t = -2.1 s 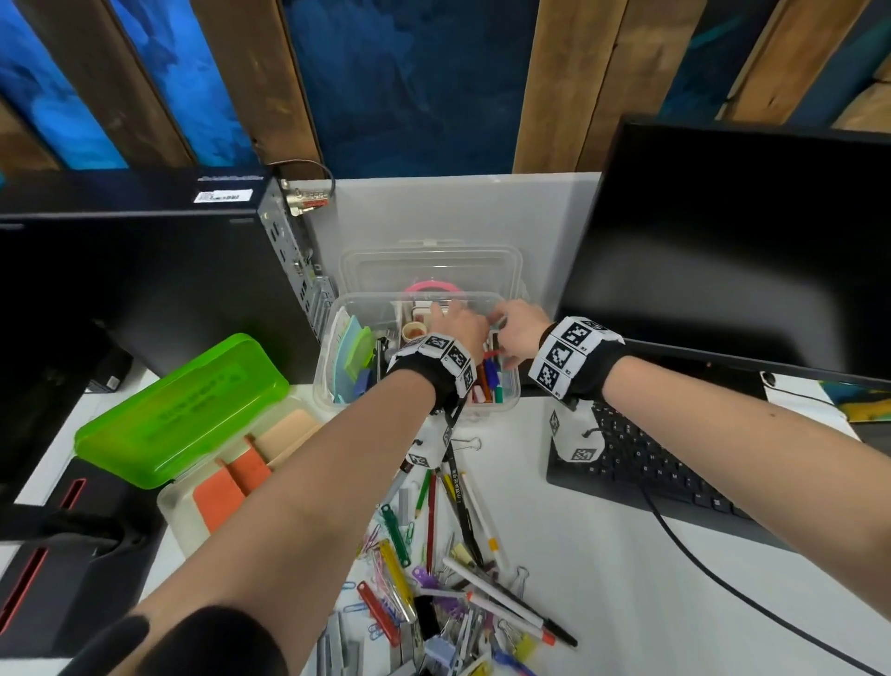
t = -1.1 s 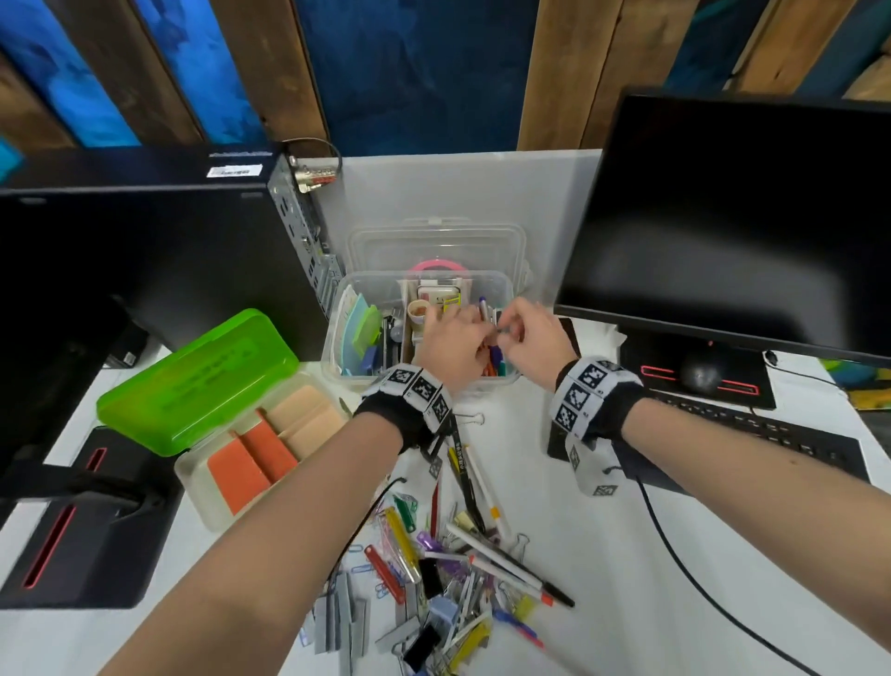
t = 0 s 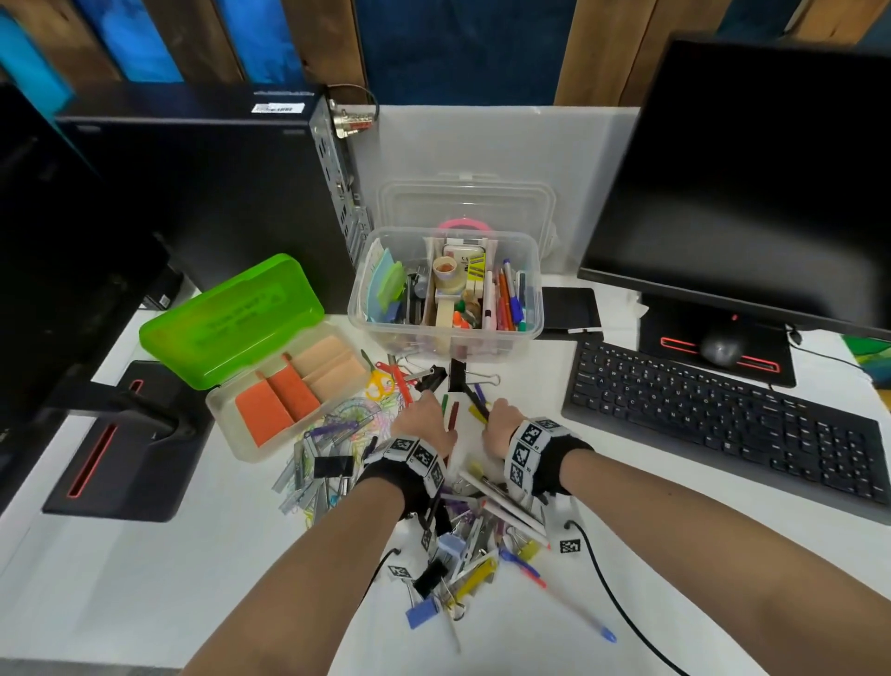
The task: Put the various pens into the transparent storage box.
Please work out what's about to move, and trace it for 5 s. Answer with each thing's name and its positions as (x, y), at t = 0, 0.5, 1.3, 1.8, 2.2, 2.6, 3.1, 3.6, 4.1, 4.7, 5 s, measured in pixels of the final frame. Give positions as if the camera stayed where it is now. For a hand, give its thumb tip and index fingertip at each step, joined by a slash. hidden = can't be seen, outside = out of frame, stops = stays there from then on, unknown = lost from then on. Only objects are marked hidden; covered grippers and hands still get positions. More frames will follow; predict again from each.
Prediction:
black and yellow pens: (479, 406) (514, 415) (534, 274) (512, 277) hidden hidden hidden hidden hidden hidden hidden
red and green pencils: (450, 418) (460, 385) (479, 323) (472, 274) (471, 281) (498, 291) (505, 295) stops
short blue pencil: hidden hidden (477, 401) (477, 401) (477, 401) (477, 401) (477, 401) (474, 395) (499, 422) (534, 465) (537, 455)
white pen with black cap: (504, 503) (504, 503) (504, 503) (504, 503) (504, 503) (504, 503) (504, 503) (504, 503) (504, 503) (542, 499) (552, 472)
left hand: (448, 426)/(424, 411) (443, 416)/(437, 420) (489, 318)/(474, 321) (478, 255)/(463, 264) (479, 267)/(463, 274) (503, 274)/(492, 281) (505, 295)/(490, 314) (437, 416)/(431, 412) (484, 480)/(504, 474) (483, 468)/(489, 474) (508, 442)/(522, 412)
right hand: (488, 426)/(495, 416) (511, 426)/(517, 427) (516, 274)/(516, 284) (498, 289)/(501, 292) unknown

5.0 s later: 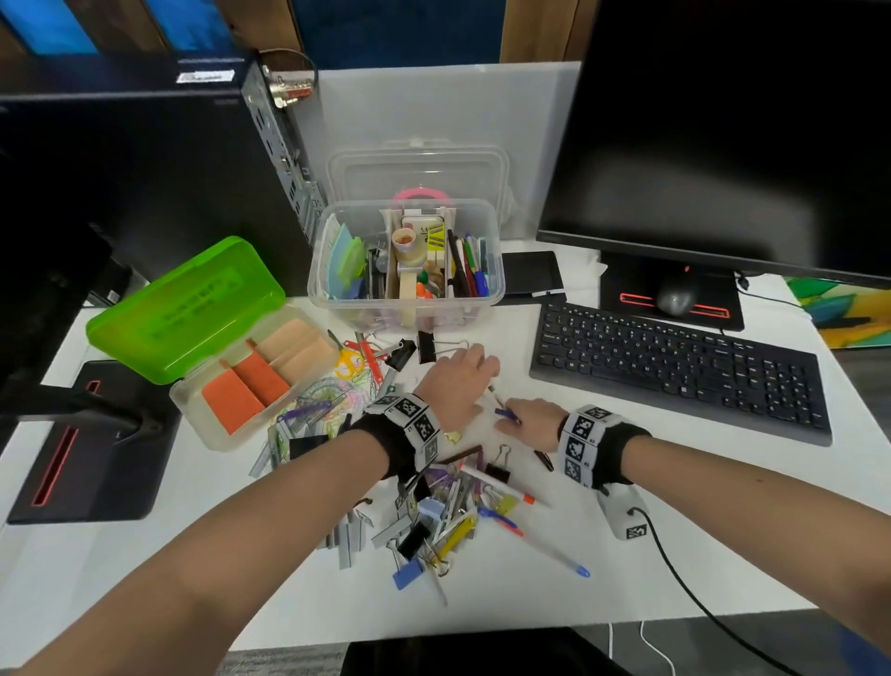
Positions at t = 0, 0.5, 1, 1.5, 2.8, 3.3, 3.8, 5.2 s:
short blue pencil: (508, 415) (531, 399) (516, 386) (523, 373) (486, 219) (491, 208) (482, 218) hidden
white pen with black cap: (522, 429) (540, 417) (524, 404) (532, 390) (479, 220) (464, 260) stops
white pen with orange cap: (501, 485) (512, 494) (535, 478) (554, 517) (460, 230) (444, 217) (437, 212) (465, 283)
clear pen with blue cap: (555, 555) (555, 555) (555, 555) (563, 533) hidden hidden hidden hidden
left hand: (479, 405)/(491, 376) (484, 477)/(484, 466) (496, 470)/(506, 465) (525, 509)/(518, 498) (458, 246)/(444, 251) (426, 243)/(420, 239) (438, 232)/(435, 239) (454, 262)/(471, 270)
right hand: (498, 421)/(515, 426) (522, 401)/(539, 414) (509, 386)/(523, 400) (514, 374)/(530, 386) (467, 230)/(484, 243) (475, 216)/(483, 243) (468, 228)/(486, 243) (470, 253)/(480, 258)

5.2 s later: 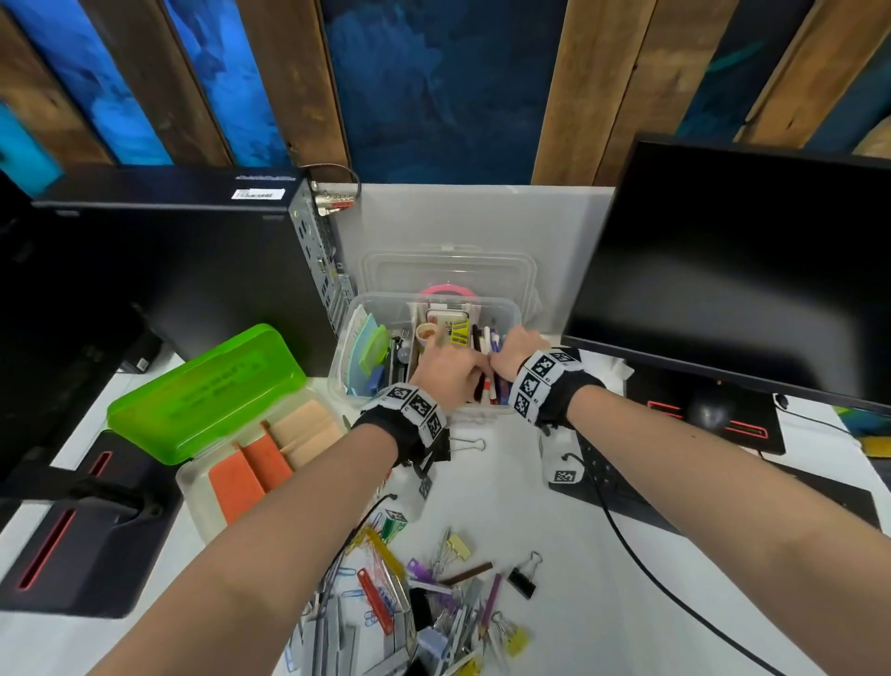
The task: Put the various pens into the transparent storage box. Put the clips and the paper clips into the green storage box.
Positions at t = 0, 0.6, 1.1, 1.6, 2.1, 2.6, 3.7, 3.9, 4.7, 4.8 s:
large black binder clip: (441, 445) (441, 445) (441, 445) (441, 445) (441, 445) (441, 445) (446, 449) (445, 455) (392, 442) (368, 451)
large black binder clip: (414, 449) (414, 449) (414, 449) (414, 449) (414, 449) (414, 449) (420, 442) (423, 444) (355, 432) (322, 442)
heap of assorted clips and staples: (432, 606) (432, 606) (432, 606) (413, 622) (429, 578) (406, 519) (299, 522) stops
left hand: (476, 366)/(493, 372) (419, 444)/(410, 445) (360, 480)/(373, 479) (361, 493)/(370, 492) (370, 493)/(378, 485) (346, 481)/(358, 480) (416, 452)/(408, 426) (414, 456)/(408, 427) (356, 448)/(339, 433) (322, 455)/(306, 440)
right hand: (493, 354)/(503, 359) (439, 435)/(448, 438) (443, 518)/(430, 512) outside/(341, 667) outside/(385, 627) (414, 589)/(379, 554) (433, 461)/(463, 433) (431, 468)/(463, 446) (387, 458)/(399, 429) (361, 462)/(367, 436)

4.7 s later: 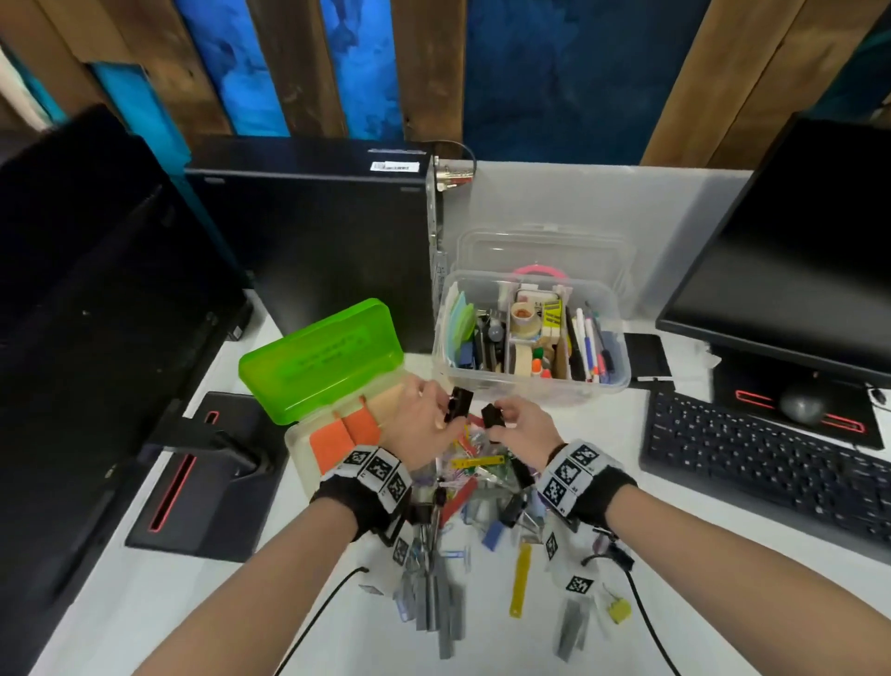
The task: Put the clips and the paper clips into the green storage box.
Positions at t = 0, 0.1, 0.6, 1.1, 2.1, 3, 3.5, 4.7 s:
large black binder clip: (491, 415) (470, 422) (330, 468) (333, 492) stops
large black binder clip: (459, 403) (428, 411) (321, 411) (323, 434) (330, 435) (330, 474) hidden (319, 432)
left hand: (462, 419)/(443, 404) (430, 423)/(411, 408) (322, 421)/(308, 406) (324, 444)/(309, 423) (324, 410)/(327, 416) (326, 433)/(323, 440) (330, 464)/(326, 445) (304, 418)/(308, 429)
right hand: (489, 430)/(496, 404) (465, 432)/(467, 408) (346, 467)/(317, 466) (350, 495)/(332, 495) (337, 437)/(338, 412) (352, 449)/(342, 449) (354, 467)/(352, 459) (350, 441)/(324, 413)

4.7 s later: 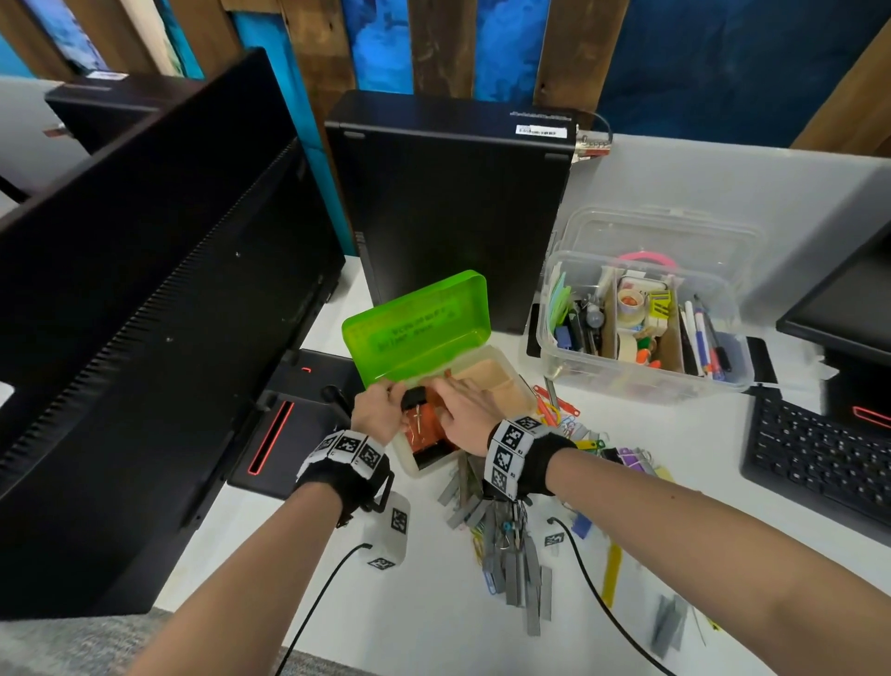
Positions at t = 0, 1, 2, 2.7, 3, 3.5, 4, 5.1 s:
large black binder clip: hidden hidden (505, 493) (435, 390) (407, 393) (418, 389) (419, 441) (415, 448)
left hand: (399, 383)/(399, 395) (411, 408)/(409, 394) (512, 494)/(511, 467) (435, 391)/(437, 380) (406, 393)/(405, 379) (421, 397)/(423, 381) (427, 452)/(420, 420) (407, 414)/(421, 397)
right hand: (446, 411)/(420, 381) (427, 451)/(424, 440) (545, 474)/(531, 472) (509, 432)/(502, 435) (465, 424)/(451, 424) (451, 401)/(446, 399) (434, 436)/(428, 428) (430, 448)/(419, 430)

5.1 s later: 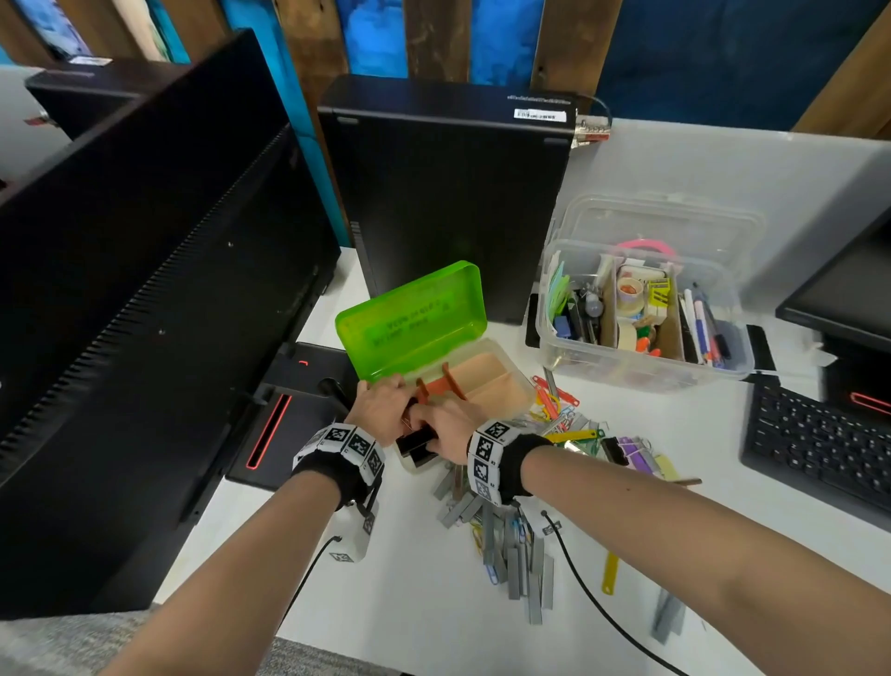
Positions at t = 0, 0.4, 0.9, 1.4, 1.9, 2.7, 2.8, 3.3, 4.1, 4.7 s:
black binder clip: hidden hidden hidden hidden hidden (620, 454) (624, 455) (601, 432) (406, 403) (407, 398)
black binder clip: hidden hidden hidden hidden (606, 487) (664, 482) (682, 475) (661, 449) (471, 382) (433, 385)
left hand: (406, 406)/(420, 389) (395, 402)/(415, 383) (401, 398)/(418, 385) (508, 407)/(515, 398) (563, 450)/(566, 445) (621, 450)/(614, 427) (628, 455)/(615, 429) (605, 441)/(602, 407) (390, 404)/(405, 401) (391, 403)/(406, 376)
right hand: (429, 440)/(418, 422) (436, 436)/(414, 432) (436, 443)/(415, 432) (550, 412)/(528, 402) (616, 487)/(597, 470) (662, 494)/(657, 477) (677, 485)/(676, 472) (658, 458)/(653, 443) (475, 387)/(469, 374) (442, 390)/(440, 376)

